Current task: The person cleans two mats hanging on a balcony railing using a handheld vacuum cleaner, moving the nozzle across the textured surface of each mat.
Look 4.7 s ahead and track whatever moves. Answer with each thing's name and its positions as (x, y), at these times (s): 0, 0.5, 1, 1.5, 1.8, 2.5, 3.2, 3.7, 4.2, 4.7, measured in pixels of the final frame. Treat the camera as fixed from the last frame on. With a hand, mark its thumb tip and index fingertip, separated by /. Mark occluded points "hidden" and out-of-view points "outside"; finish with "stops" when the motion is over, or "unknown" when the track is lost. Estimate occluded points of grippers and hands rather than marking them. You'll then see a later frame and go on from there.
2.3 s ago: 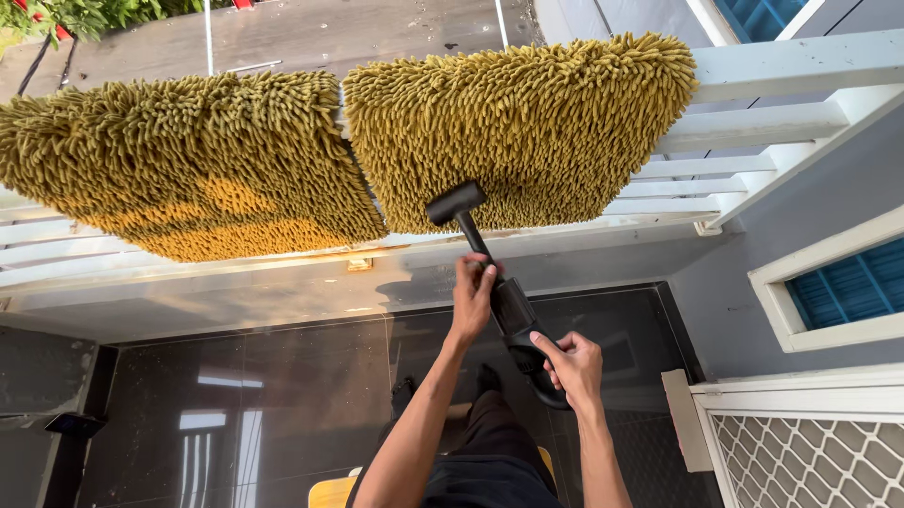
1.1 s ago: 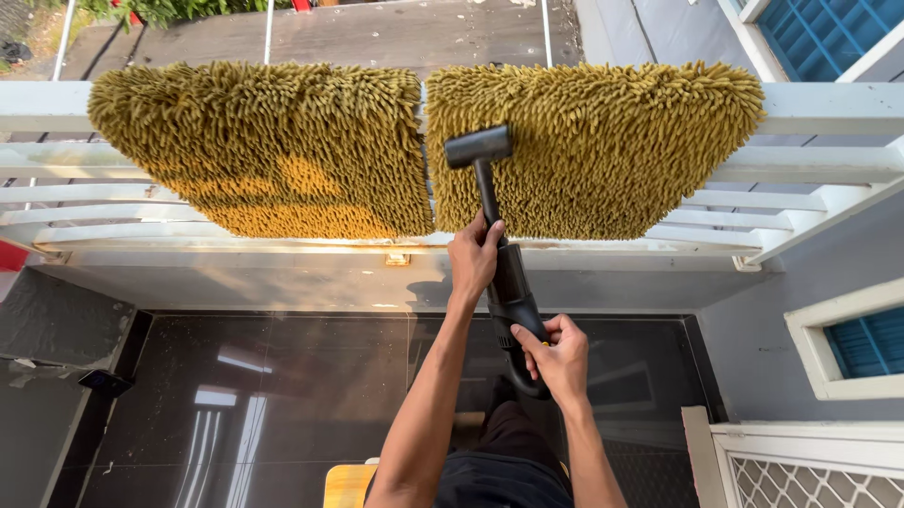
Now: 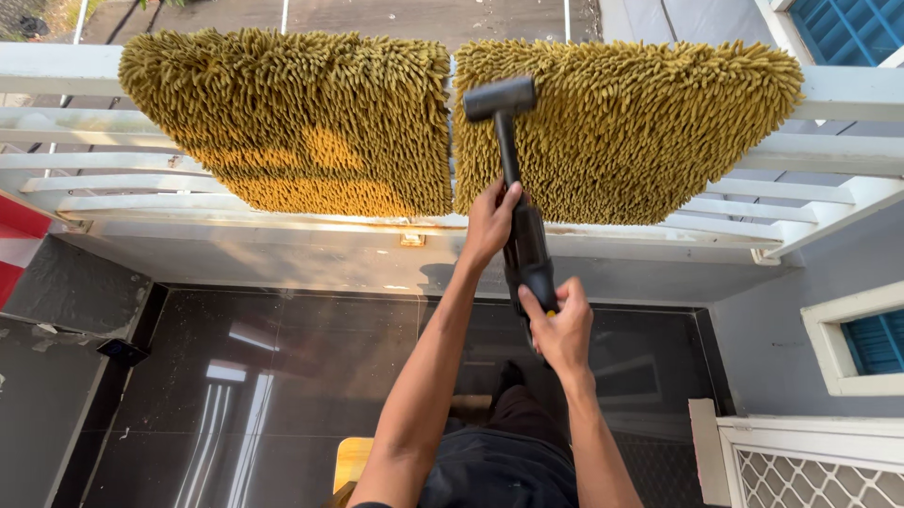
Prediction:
black handheld vacuum cleaner: (525, 233) (514, 249) (527, 237) (518, 265) (522, 252) (534, 265) (549, 251) (579, 228) (566, 260) (584, 237)
left hand: (518, 184)/(522, 191) (507, 210)/(509, 211) (520, 191)/(513, 182) (510, 228)/(508, 231) (508, 217)/(499, 206) (523, 230)/(518, 226) (545, 210)/(542, 213) (579, 177)/(574, 165) (566, 216)/(561, 219) (586, 191)/(578, 190)
right hand: (521, 291)/(553, 304) (511, 299)/(540, 313) (524, 288)/(560, 305) (513, 312)/(545, 325) (523, 309)/(558, 325) (533, 314)/(564, 330) (535, 300)/(563, 319) (557, 275)/(585, 299) (551, 301)/(577, 322) (567, 284)/(597, 307)

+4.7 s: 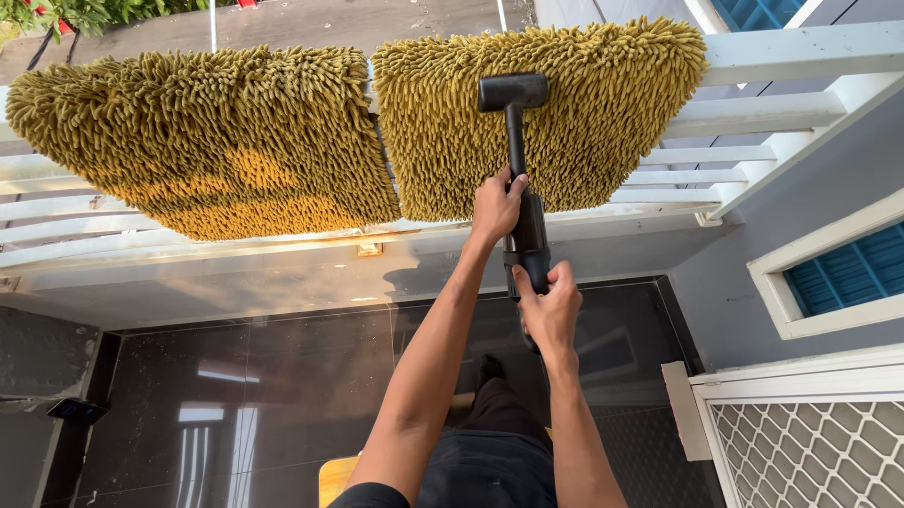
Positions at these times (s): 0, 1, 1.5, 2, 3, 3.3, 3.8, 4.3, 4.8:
black handheld vacuum cleaner: (527, 220) (553, 218) (563, 241) (564, 235) (569, 238) (604, 224) (590, 230) (625, 200) (613, 220)
left hand: (524, 175)/(518, 175) (552, 172)/(541, 181) (559, 203)/(551, 205) (560, 199)/(551, 201) (562, 203)/(553, 199) (601, 183)/(590, 175) (586, 190)/(578, 190) (626, 151)/(617, 153) (607, 179)/(603, 178)
right hand: (514, 267)/(546, 285) (537, 264)/(566, 283) (552, 286)/(582, 307) (554, 277)/(579, 298) (562, 276)/(587, 301) (587, 265)/(610, 292) (579, 264)/(601, 288) (609, 237)/(631, 265) (597, 256)/(622, 280)

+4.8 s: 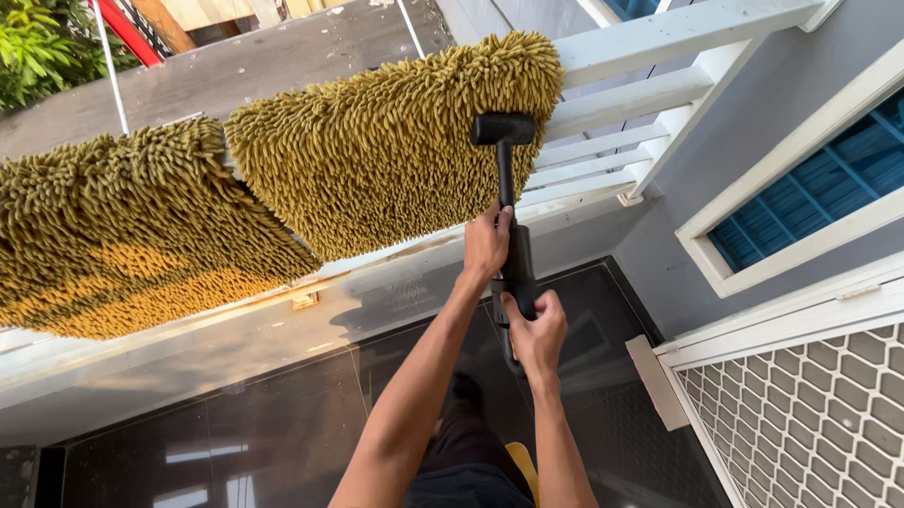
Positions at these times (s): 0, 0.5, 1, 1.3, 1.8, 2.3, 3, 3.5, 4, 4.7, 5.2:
black handheld vacuum cleaner: (517, 248) (534, 223) (500, 262) (473, 250) (447, 287) (386, 285) (371, 293) (372, 286) (344, 273) (324, 279) (295, 300)
left hand: (507, 207)/(506, 204) (535, 178)/(529, 175) (499, 229)/(494, 213) (466, 211)/(457, 189) (441, 254)/(431, 232) (374, 246)/(368, 228) (360, 262)/(361, 248) (361, 251)/(368, 253) (335, 241)/(346, 235) (318, 232)/(330, 223) (282, 256)/(300, 255)
right hand: (503, 291)/(531, 312) (515, 257)/(540, 279) (483, 303)/(508, 324) (457, 297)/(485, 316) (435, 335)/(465, 352) (380, 338)/(414, 350) (366, 348)/(401, 354) (368, 340)/(399, 347) (338, 322)/(365, 330) (301, 326)/(334, 336) (287, 358)/(323, 360)

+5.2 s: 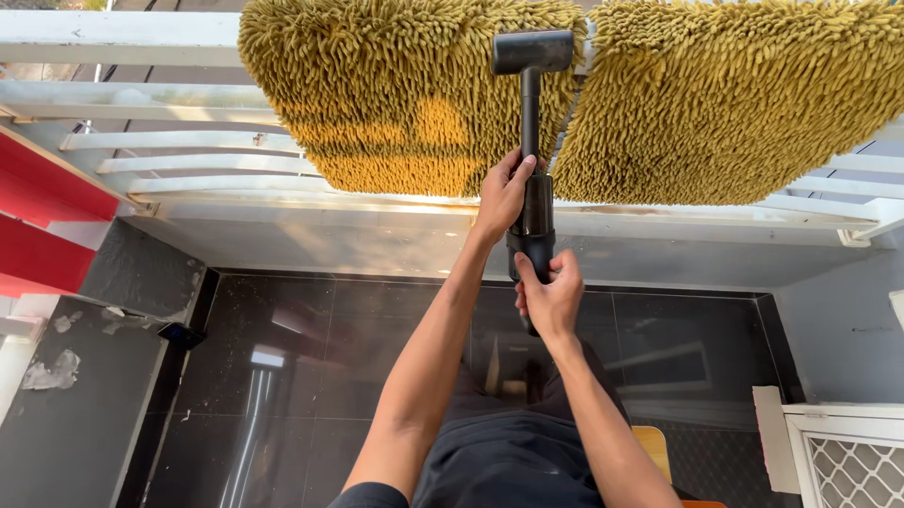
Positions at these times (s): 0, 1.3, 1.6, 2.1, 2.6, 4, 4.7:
black handheld vacuum cleaner: (534, 203) (527, 229) (532, 238) (533, 222) (532, 222) (534, 242) (526, 233)
left hand: (532, 157)/(541, 164) (521, 187)/(523, 192) (522, 199)/(526, 208) (525, 179)/(528, 187) (522, 180)/(525, 189) (525, 200)/(528, 203) (517, 193)/(521, 200)
right hand: (518, 253)/(547, 268) (511, 274)/(542, 292) (521, 284)/(551, 302) (516, 270)/(545, 286) (515, 275)/(544, 292) (522, 286)/(552, 306) (514, 279)/(546, 297)

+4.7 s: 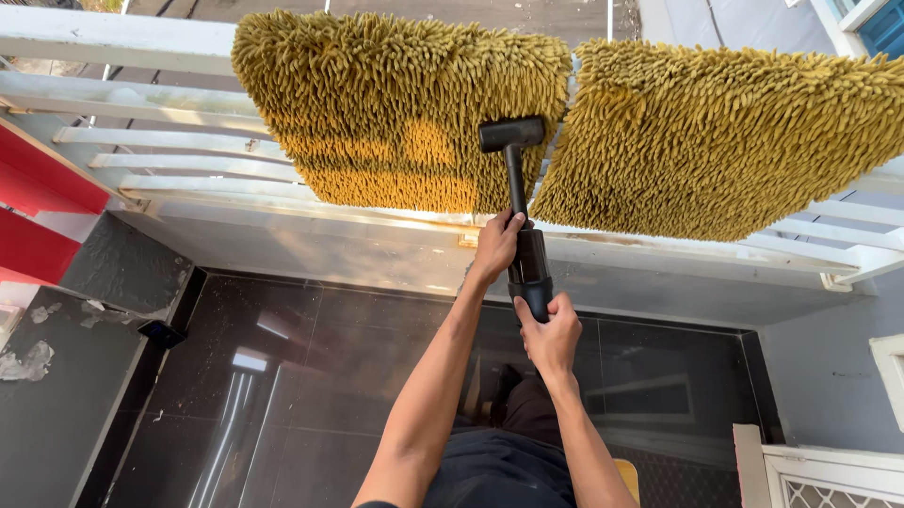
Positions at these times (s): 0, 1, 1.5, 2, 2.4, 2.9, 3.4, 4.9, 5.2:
black handheld vacuum cleaner: (528, 253) (506, 228) (497, 247) (480, 214) (485, 247) (458, 217) (454, 245) (443, 226) (449, 241)
left hand: (521, 213)/(525, 221) (492, 188)/(501, 195) (486, 211)/(496, 220) (466, 174)/(478, 181) (477, 211)/(485, 217) (446, 180)/(459, 188) (440, 211)/(453, 221) (430, 197)/(435, 206) (431, 217)/(440, 221)
right hand: (515, 298)/(546, 317) (493, 282)/(523, 298) (485, 293)/(513, 306) (473, 264)/(497, 280) (476, 293)/(501, 307) (448, 268)/(474, 278) (449, 294)/(474, 305) (436, 277)/(459, 279) (445, 292)/(470, 296)

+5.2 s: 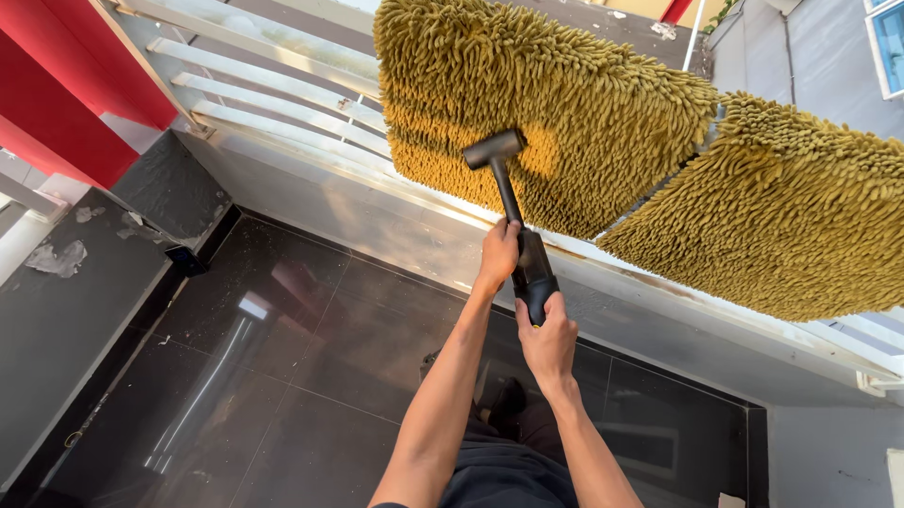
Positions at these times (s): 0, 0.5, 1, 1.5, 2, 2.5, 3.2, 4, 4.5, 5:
black handheld vacuum cleaner: (530, 253) (531, 200) (529, 206) (536, 215) (516, 201) (542, 220) (563, 227) (616, 279) (601, 300) (626, 283)
left hand: (514, 223)/(518, 229) (509, 168)/(526, 172) (506, 175)/(519, 180) (517, 181)/(523, 183) (490, 169)/(500, 176) (525, 184)/(533, 196) (548, 189)/(562, 194) (612, 241)/(614, 235) (599, 263)/(593, 266) (633, 242)/(620, 230)
right hand: (518, 303)/(543, 313) (520, 251)/(544, 258) (517, 261)/(543, 271) (527, 266)/(553, 278) (510, 258)/(538, 266) (535, 266)/(561, 271) (550, 276)/(580, 290) (597, 327)/(617, 350) (589, 339)/(607, 363) (602, 322)/(618, 347)

